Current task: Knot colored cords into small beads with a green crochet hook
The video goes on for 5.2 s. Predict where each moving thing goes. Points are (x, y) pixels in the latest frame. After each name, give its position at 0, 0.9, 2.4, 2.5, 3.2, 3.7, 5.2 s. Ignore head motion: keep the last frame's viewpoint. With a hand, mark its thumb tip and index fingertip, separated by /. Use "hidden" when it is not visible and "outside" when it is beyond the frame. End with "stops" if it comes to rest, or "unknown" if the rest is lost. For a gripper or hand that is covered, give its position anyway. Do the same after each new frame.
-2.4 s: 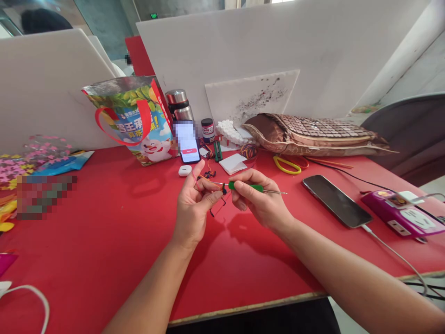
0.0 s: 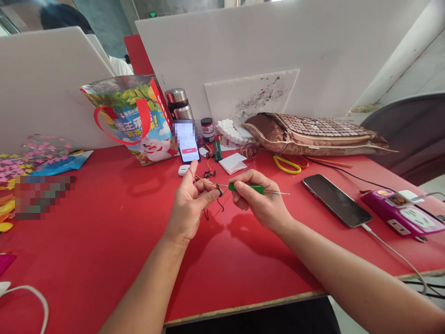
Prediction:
green crochet hook: (247, 188) (241, 204) (259, 184) (260, 184) (244, 184) stops
colored cords with knotted bead: (218, 190) (221, 194) (219, 199) (220, 202) (222, 190) (217, 185) (222, 187)
left hand: (222, 189)/(193, 160) (231, 188)/(186, 157) (225, 200)/(207, 163) (226, 203)/(210, 164) (228, 189)/(205, 157) (226, 182)/(203, 158) (227, 186)/(199, 163)
right hand: (235, 183)/(235, 188) (225, 196)/(222, 199) (246, 179)/(250, 189) (247, 179)/(252, 189) (238, 173)/(237, 183) (236, 173)/(238, 184) (236, 178)/(234, 184)

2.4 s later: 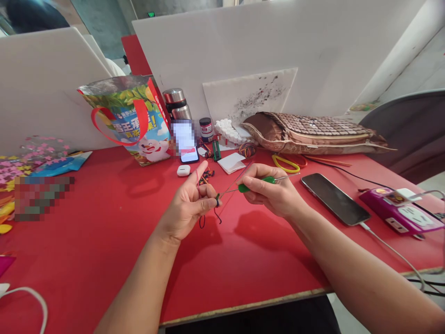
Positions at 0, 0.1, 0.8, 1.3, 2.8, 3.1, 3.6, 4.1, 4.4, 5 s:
green crochet hook: (257, 184) (257, 184) (242, 184) (241, 184) (243, 187) (243, 184) (242, 184) (248, 186) (250, 192) (255, 190)
colored cords with knotted bead: (218, 199) (218, 202) (220, 190) (215, 185) (220, 187) (227, 192) (226, 193) (231, 198) (232, 207) (237, 206)
left hand: (223, 200)/(205, 163) (224, 203)/(209, 164) (226, 189)/(203, 157) (224, 182)/(201, 158) (225, 186)/(197, 163) (232, 192)/(213, 166) (221, 185)/(223, 168) (208, 174)/(216, 167) (232, 193)/(234, 192) (220, 190)/(220, 210)
right hand: (243, 179)/(248, 189) (244, 179)/(249, 189) (236, 173)/(235, 183) (234, 173)/(236, 184) (234, 178)/(232, 184) (237, 172)/(242, 187) (235, 172)/(242, 187) (239, 175)/(239, 186) (244, 180)/(247, 192) (251, 178)/(248, 190)

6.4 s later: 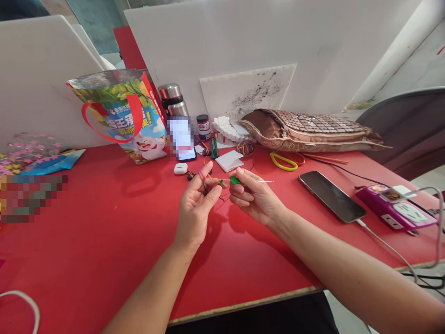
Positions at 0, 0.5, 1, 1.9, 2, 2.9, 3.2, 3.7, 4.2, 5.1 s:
green crochet hook: (242, 181) (239, 181) (250, 188) (252, 185) (253, 185) (259, 178) (255, 188) (238, 212) (234, 219) (253, 182)
colored cords with knotted bead: (220, 185) (221, 186) (233, 208) (234, 206) (234, 205) (227, 200) (222, 194) (213, 192) (210, 188) (218, 198)
left hand: (222, 186)/(213, 163) (225, 186)/(207, 161) (238, 205)/(233, 169) (236, 204)/(235, 168) (236, 203)/(233, 167) (230, 197)/(221, 165) (227, 190)/(211, 166) (212, 189)/(206, 172) (213, 183)/(201, 155) (221, 197)/(228, 171)
right hand: (233, 167)/(232, 177) (232, 170)/(229, 177) (235, 166)/(242, 190) (239, 160)/(243, 185) (239, 160)/(243, 185) (249, 154)/(244, 182) (240, 169)/(240, 194) (218, 204)/(211, 200) (216, 204)/(213, 201) (234, 178)/(243, 190)

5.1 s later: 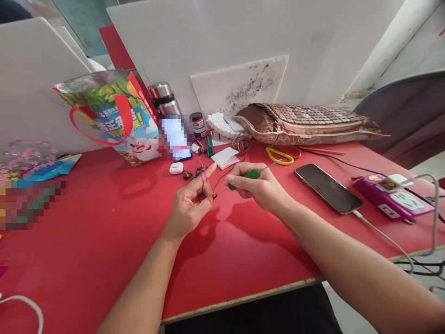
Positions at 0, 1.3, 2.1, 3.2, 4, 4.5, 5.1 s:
green crochet hook: (245, 179) (237, 179) (235, 180) (231, 190) (233, 182) (229, 186) (229, 194)
colored cords with knotted bead: (212, 197) (212, 184) (213, 185) (211, 190) (216, 182) (212, 184) (211, 186)
left hand: (215, 196)/(221, 169) (213, 185)/(208, 162) (213, 185)/(204, 165) (214, 185)/(197, 163) (215, 181)/(196, 158) (216, 183)/(183, 157) (217, 184)/(182, 154)
right hand: (224, 176)/(236, 187) (226, 170)/(226, 179) (223, 171)/(223, 178) (217, 185)/(222, 194) (220, 176)/(219, 179) (216, 182)/(216, 181) (212, 193)/(210, 182)

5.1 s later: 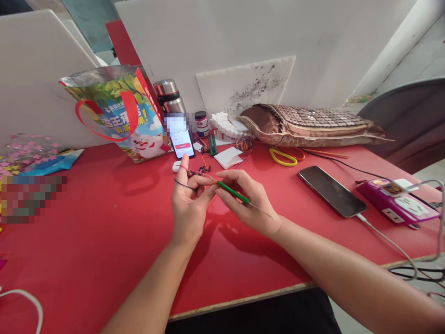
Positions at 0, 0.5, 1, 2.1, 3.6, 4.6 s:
green crochet hook: (234, 193) (230, 194) (227, 196) (231, 191) (234, 183) (238, 179)
left hand: (222, 183)/(186, 152) (216, 186)/(191, 154) (213, 183)/(195, 158) (219, 183)/(189, 159) (214, 182)/(189, 154) (211, 182)/(188, 154)
right hand: (217, 191)/(215, 181) (206, 193)/(203, 187) (198, 217)/(207, 206) (222, 191)/(216, 185) (227, 177)/(224, 180) (231, 174)/(228, 176)

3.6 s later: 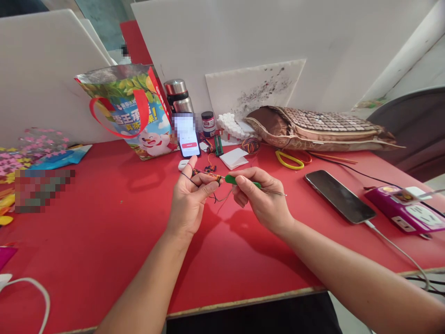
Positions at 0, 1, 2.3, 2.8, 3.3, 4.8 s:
green crochet hook: (243, 183) (248, 179) (259, 176) (258, 178) (242, 177) (238, 179)
colored cords with knotted bead: (218, 180) (215, 180) (216, 190) (220, 193) (223, 180) (221, 184)
left hand: (222, 181)/(197, 152) (219, 181)/(196, 152) (218, 193)/(214, 163) (225, 194)/(221, 164) (225, 182)/(205, 159) (228, 185)/(213, 158)
right hand: (237, 177)/(232, 179) (241, 173)/(237, 176) (252, 170)/(249, 178) (251, 170)/(247, 179) (241, 167)/(234, 173) (240, 167)/(230, 175)

